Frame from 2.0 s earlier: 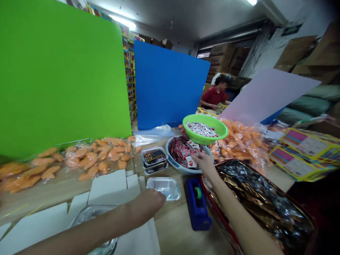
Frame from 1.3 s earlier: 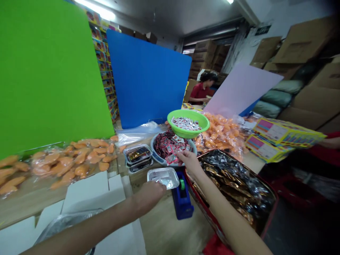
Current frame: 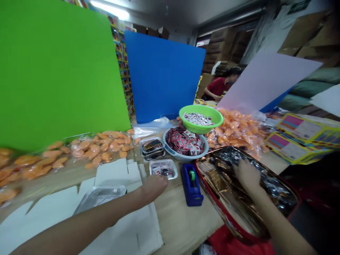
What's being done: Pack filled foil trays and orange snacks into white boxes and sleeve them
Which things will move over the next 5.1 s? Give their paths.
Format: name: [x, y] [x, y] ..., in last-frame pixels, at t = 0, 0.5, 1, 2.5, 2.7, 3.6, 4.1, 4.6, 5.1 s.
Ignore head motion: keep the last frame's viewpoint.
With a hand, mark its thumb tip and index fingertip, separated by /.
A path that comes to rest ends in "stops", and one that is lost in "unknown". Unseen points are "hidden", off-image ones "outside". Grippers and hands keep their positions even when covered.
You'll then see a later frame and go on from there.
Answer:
foil tray: [101, 200] [101, 200] [98, 208] [110, 188] [141, 179] [171, 177] [168, 189] [173, 188] [167, 189]
red and white sachet: hidden hidden hidden [189, 135] [181, 142] [165, 179] [162, 194] [165, 193] [161, 193]
red and white sachet: hidden hidden hidden hidden hidden [187, 150] [171, 190] [174, 189] hidden
small black wrapped item: hidden hidden hidden hidden hidden hidden hidden [202, 165] [168, 185]
left hand: [160, 182]/[163, 183] [152, 179]/[153, 180] [103, 186]/[103, 185] [108, 172]/[108, 177] [135, 166]/[136, 171] [163, 167]/[164, 170] [160, 174]/[161, 178] [163, 174]/[163, 178] [159, 176]/[159, 178]
right hand: [234, 164]/[236, 163] [247, 159]/[244, 162] [168, 161]/[168, 161] [189, 135]/[191, 139] [180, 139]/[181, 142] [190, 148]/[191, 150] [246, 164]/[242, 166] [207, 155]/[203, 157] [218, 179]/[220, 175]

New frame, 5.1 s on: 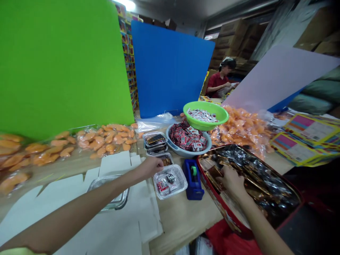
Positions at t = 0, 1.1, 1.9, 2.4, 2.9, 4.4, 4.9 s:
foil tray: [170, 181] [160, 162] [163, 159] stops
foil tray: [109, 193] [109, 193] [107, 188] [164, 168] [166, 174] [172, 187] [166, 187]
gold foil packet: [215, 175] [157, 161] [161, 163] stops
red and white sachet: hidden hidden hidden [160, 171] [159, 177] [171, 190] [165, 190]
left hand: [162, 169]/[162, 172] [116, 173]/[113, 170] [114, 165]/[110, 171] [157, 155]/[159, 157] [160, 160]/[162, 163] [166, 170]/[167, 173] [161, 171]/[162, 174]
right hand: [220, 176]/[223, 173] [163, 170]/[154, 164] [189, 140]/[192, 141] [191, 141]/[190, 142] unknown

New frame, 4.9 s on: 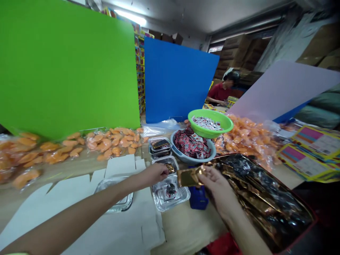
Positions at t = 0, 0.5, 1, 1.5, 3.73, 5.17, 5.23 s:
foil tray: [171, 192] [162, 189] [165, 166] [165, 162] stops
foil tray: [114, 195] [114, 195] [114, 195] [112, 195] [171, 207] [163, 201] [161, 201]
gold foil packet: [190, 177] [160, 189] [163, 166] [165, 162] stops
left hand: [166, 176]/[167, 178] [161, 173]/[162, 175] [145, 160]/[145, 162] [122, 176]/[118, 177] [170, 185]/[172, 188] [161, 183]/[164, 184] [161, 182]/[163, 183]
right hand: [201, 171]/[199, 166] [167, 202]/[166, 178] [170, 173]/[163, 167] [181, 155]/[180, 150] [264, 176]/[262, 178] [171, 202]/[174, 179] [167, 213]/[166, 185]

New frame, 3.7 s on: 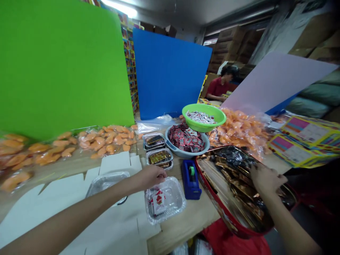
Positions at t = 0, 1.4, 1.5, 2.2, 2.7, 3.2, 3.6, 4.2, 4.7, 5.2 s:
foil tray: [165, 200] [157, 194] [154, 195] [159, 155] stops
foil tray: [108, 186] [108, 186] [108, 186] [105, 191] [102, 194] [120, 182] [166, 195] [166, 202] [162, 203] [160, 207]
gold foil packet: hidden [156, 194] [155, 194] [158, 156] stops
red and white sachet: hidden hidden hidden hidden hidden [192, 143] [159, 196] [166, 200] [164, 200] [162, 202]
left hand: [164, 179]/[166, 181] [155, 177]/[157, 178] [155, 176]/[157, 177] [115, 171]/[112, 171] [114, 174]/[110, 177] [126, 163]/[126, 167] [164, 174]/[165, 177] [164, 181]/[165, 184] [161, 182]/[162, 185] [159, 185]/[161, 187]
right hand: [253, 165]/[251, 167] [164, 194]/[166, 172] [160, 205]/[158, 179] [160, 166]/[154, 154] unknown

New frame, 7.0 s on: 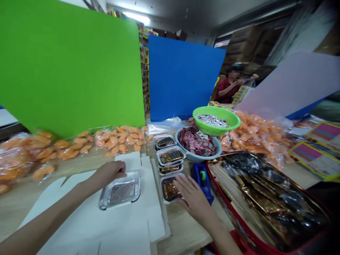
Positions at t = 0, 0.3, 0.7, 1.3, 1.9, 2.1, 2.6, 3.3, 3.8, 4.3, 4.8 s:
foil tray: [174, 189] [180, 182] [180, 182] [180, 182] [180, 182] [180, 182] [180, 182] [180, 182] [180, 182] hidden hidden
foil tray: [121, 191] [119, 191] [122, 182] [158, 190] [179, 204] [177, 207] [183, 212] [178, 211] [178, 203] [176, 187] [179, 185]
gold foil packet: [172, 189] [179, 183] [179, 183] [179, 183] [179, 183] [179, 183] [179, 183] [179, 183] hidden hidden hidden
gold foil packet: hidden hidden hidden hidden hidden hidden hidden [211, 185] [174, 202] [175, 186] [179, 184]
red and white sachet: hidden hidden hidden [200, 135] [172, 204] [170, 209] [175, 214] [174, 223] hidden hidden hidden
small black wrapped item: hidden hidden hidden hidden hidden hidden [233, 184] [172, 214] hidden hidden hidden
left hand: [126, 173]/[122, 174] [125, 172]/[121, 176] [126, 164]/[121, 169] [154, 177]/[155, 182] [176, 184]/[176, 187] [173, 186]/[173, 189] [179, 190]/[180, 193] [173, 192]/[176, 195] [169, 186]/[169, 190] [127, 175]/[124, 173] [125, 173]/[120, 176]
right hand: [180, 194]/[175, 180] [206, 148]/[203, 148] [204, 142]/[204, 143] [207, 139]/[206, 141] [229, 160]/[225, 157] unknown

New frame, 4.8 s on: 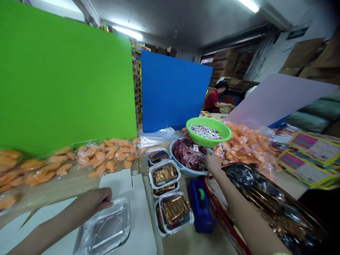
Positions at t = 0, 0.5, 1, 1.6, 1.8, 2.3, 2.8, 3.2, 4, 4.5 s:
foil tray: [104, 227] [104, 212] [106, 213] [103, 229] [103, 227] [100, 227] [100, 228] [98, 226] [167, 254] outside
red and white sachet: hidden hidden [193, 151] [197, 165] [201, 171] [199, 186] [198, 193] [198, 195] [156, 250] outside
left hand: [111, 201]/[104, 206] [112, 194]/[106, 201] [117, 187]/[111, 196] [109, 200]/[107, 202] [107, 202]/[107, 202] [103, 201]/[105, 200] [103, 201]/[104, 202] [104, 197]/[104, 197] [163, 212]/[160, 217] [162, 216]/[160, 224]
right hand: [204, 159]/[206, 157] [198, 146]/[201, 152] [193, 149]/[195, 154] [202, 162]/[202, 164] [202, 172]/[202, 171] [199, 187]/[198, 186] [199, 195]/[198, 193] [198, 198]/[198, 195] [192, 234]/[182, 220] [253, 189]/[251, 185]

